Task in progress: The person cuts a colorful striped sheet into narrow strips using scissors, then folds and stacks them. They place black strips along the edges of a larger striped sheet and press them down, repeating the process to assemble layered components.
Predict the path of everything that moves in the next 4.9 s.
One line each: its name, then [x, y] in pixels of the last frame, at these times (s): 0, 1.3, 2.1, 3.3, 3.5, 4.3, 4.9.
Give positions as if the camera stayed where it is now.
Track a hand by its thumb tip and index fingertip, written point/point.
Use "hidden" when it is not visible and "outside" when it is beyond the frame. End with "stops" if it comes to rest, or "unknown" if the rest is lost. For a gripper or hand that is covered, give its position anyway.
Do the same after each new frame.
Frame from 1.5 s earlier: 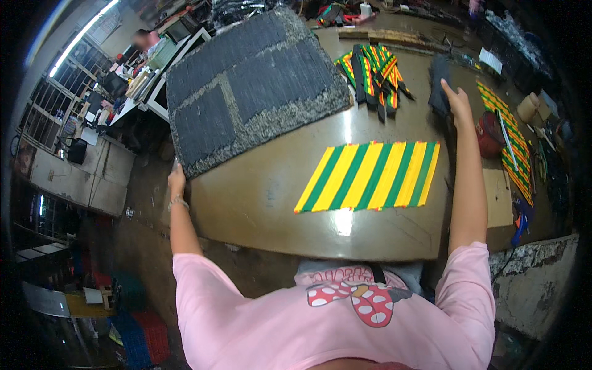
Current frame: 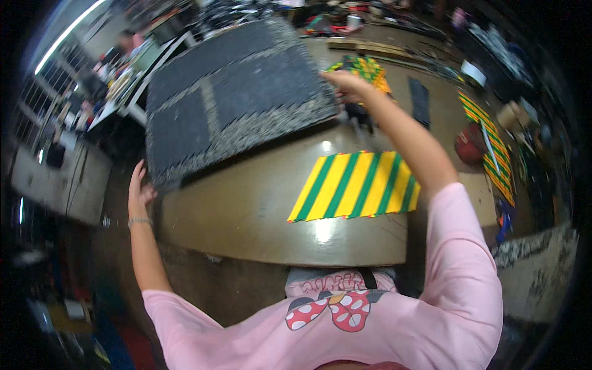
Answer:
large board covered with dark strips: [233, 97] [229, 143] stops
yellow and green striped sheet: [356, 186] [371, 194] [348, 201] stops
black webbing strip: hidden [422, 106] [425, 214] [373, 274] [364, 262] [355, 253] [355, 254]
left hand: [139, 161]/[142, 166] [381, 244]/[381, 219] [266, 189]/[274, 198] [337, 274]/[336, 271] [334, 259]/[327, 261] [324, 247]/[323, 233] [323, 246]/[323, 232]
right hand: [318, 68]/[322, 76] [440, 123]/[437, 118] [453, 176]/[440, 170] [368, 268]/[372, 263] [349, 261]/[353, 260] [339, 249]/[349, 253] [337, 248]/[348, 251]

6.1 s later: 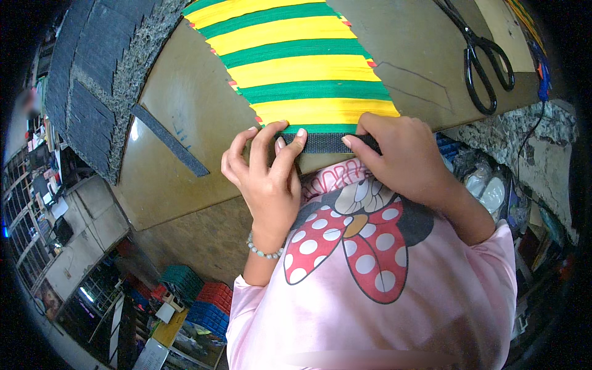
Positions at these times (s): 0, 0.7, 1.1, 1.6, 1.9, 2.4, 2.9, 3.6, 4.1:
black webbing strip: [338, 143] [338, 145] [337, 144] [346, 144] [353, 144] stops
black webbing strip: [169, 141] [169, 141] [169, 141] [169, 141] [169, 141] [169, 141] [169, 141] [191, 122] [295, 146]
left hand: [286, 151]/[302, 135] [326, 159]/[325, 126] [324, 155]/[325, 127] [337, 167]/[336, 131] [344, 172]/[349, 139] [341, 169]/[349, 138] [351, 169]/[367, 142] [173, 107]/[159, 114] [282, 148]/[277, 132]
right hand: [350, 141]/[368, 139] [348, 144]/[364, 143] [346, 142]/[364, 141] [367, 144]/[389, 143] [397, 141]/[409, 142] [395, 140]/[412, 141] [404, 148]/[405, 147] [369, 134]/[354, 79] [345, 135]/[324, 99]

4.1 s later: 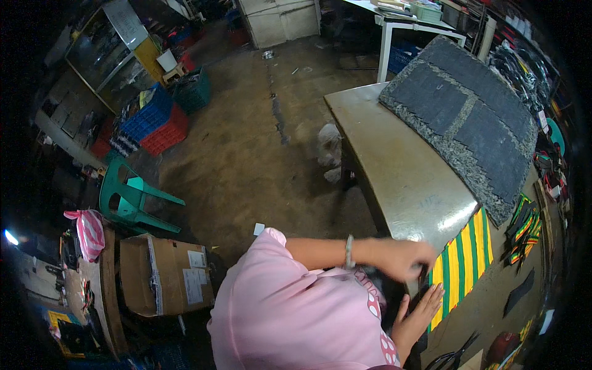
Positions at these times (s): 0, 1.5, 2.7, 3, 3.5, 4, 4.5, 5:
black webbing strip: [421, 276] [441, 310] [435, 286] [434, 286] [432, 286] stops
left hand: [416, 267]/[426, 264] [442, 285]/[439, 294] [432, 256]/[440, 253] [432, 257]/[440, 251] [430, 256]/[441, 251] [430, 257]/[434, 268] stops
right hand: [407, 301]/[433, 287] [437, 314]/[433, 326] [434, 277]/[429, 285] [434, 275]/[429, 284] [437, 292]/[434, 302] [434, 298]/[432, 308] stops

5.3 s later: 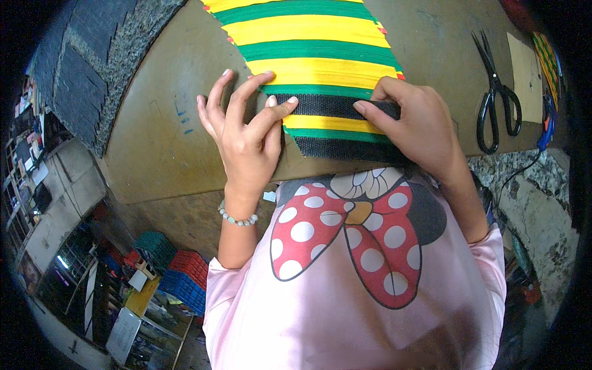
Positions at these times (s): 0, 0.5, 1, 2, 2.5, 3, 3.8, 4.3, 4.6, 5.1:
yellow and green striped sheet: [310, 57] [310, 57] [310, 57] [310, 57] [310, 57] [332, 72] [328, 74] [327, 94] stops
black webbing strip: [335, 106] [346, 108] [345, 108] [357, 109] [359, 107] [347, 166] stops
black webbing strip: hidden hidden hidden hidden hidden hidden outside [370, 175] [341, 120] [338, 119]
left hand: [277, 107]/[295, 105] [341, 141]/[339, 102] [337, 142]/[338, 103] [359, 138]/[382, 110] [379, 144]/[385, 109] [365, 165]/[374, 127] [353, 158]/[357, 130] [320, 170]/[315, 160] [284, 122]/[282, 126] [263, 117]/[254, 108]
right hand: [363, 106]/[383, 105] [374, 107]/[398, 106] [379, 106]/[397, 107] [406, 108]/[425, 113] [401, 131]/[407, 109] [432, 45]/[431, 42] unknown

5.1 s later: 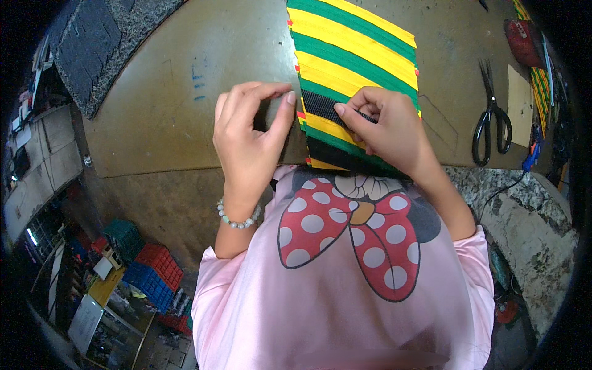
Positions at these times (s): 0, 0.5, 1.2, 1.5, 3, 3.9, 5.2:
black webbing strip: [356, 116] [353, 115] [348, 119] [348, 119] [345, 126] [342, 124] [346, 128]
left hand: [287, 99]/[281, 88] [302, 104]/[297, 88] [299, 112]/[322, 100] [298, 112]/[321, 101] [337, 151]/[356, 119] [365, 157]/[380, 120] [364, 157]/[385, 133]
right hand: [337, 111]/[351, 119] [336, 109]/[349, 118] [360, 121]/[376, 128] [359, 121]/[376, 124] [388, 137]/[398, 142] [386, 138]/[398, 143] [408, 151]/[416, 157]

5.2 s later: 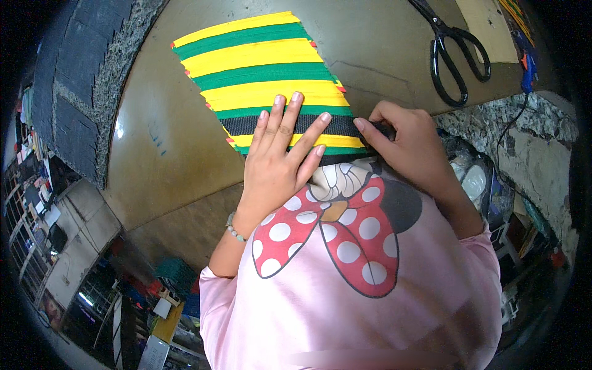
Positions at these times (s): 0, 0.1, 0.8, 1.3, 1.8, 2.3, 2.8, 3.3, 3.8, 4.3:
black webbing strip: [301, 124] [300, 125] [313, 135] stops
black webbing strip: hidden hidden hidden hidden outside [249, 116] [309, 150] [285, 97] [272, 102] [270, 103]
left hand: [320, 148]/[327, 116] [319, 148]/[327, 116] [317, 148]/[319, 126] [292, 144]/[294, 126] [296, 121]/[306, 104] [199, 120]/[227, 98] [274, 147]/[281, 149] [216, 116]/[204, 108] [212, 118]/[200, 105] [221, 116]/[211, 102]
right hand: [362, 125]/[379, 126] [360, 124]/[376, 125] [366, 60]/[348, 65] outside unknown

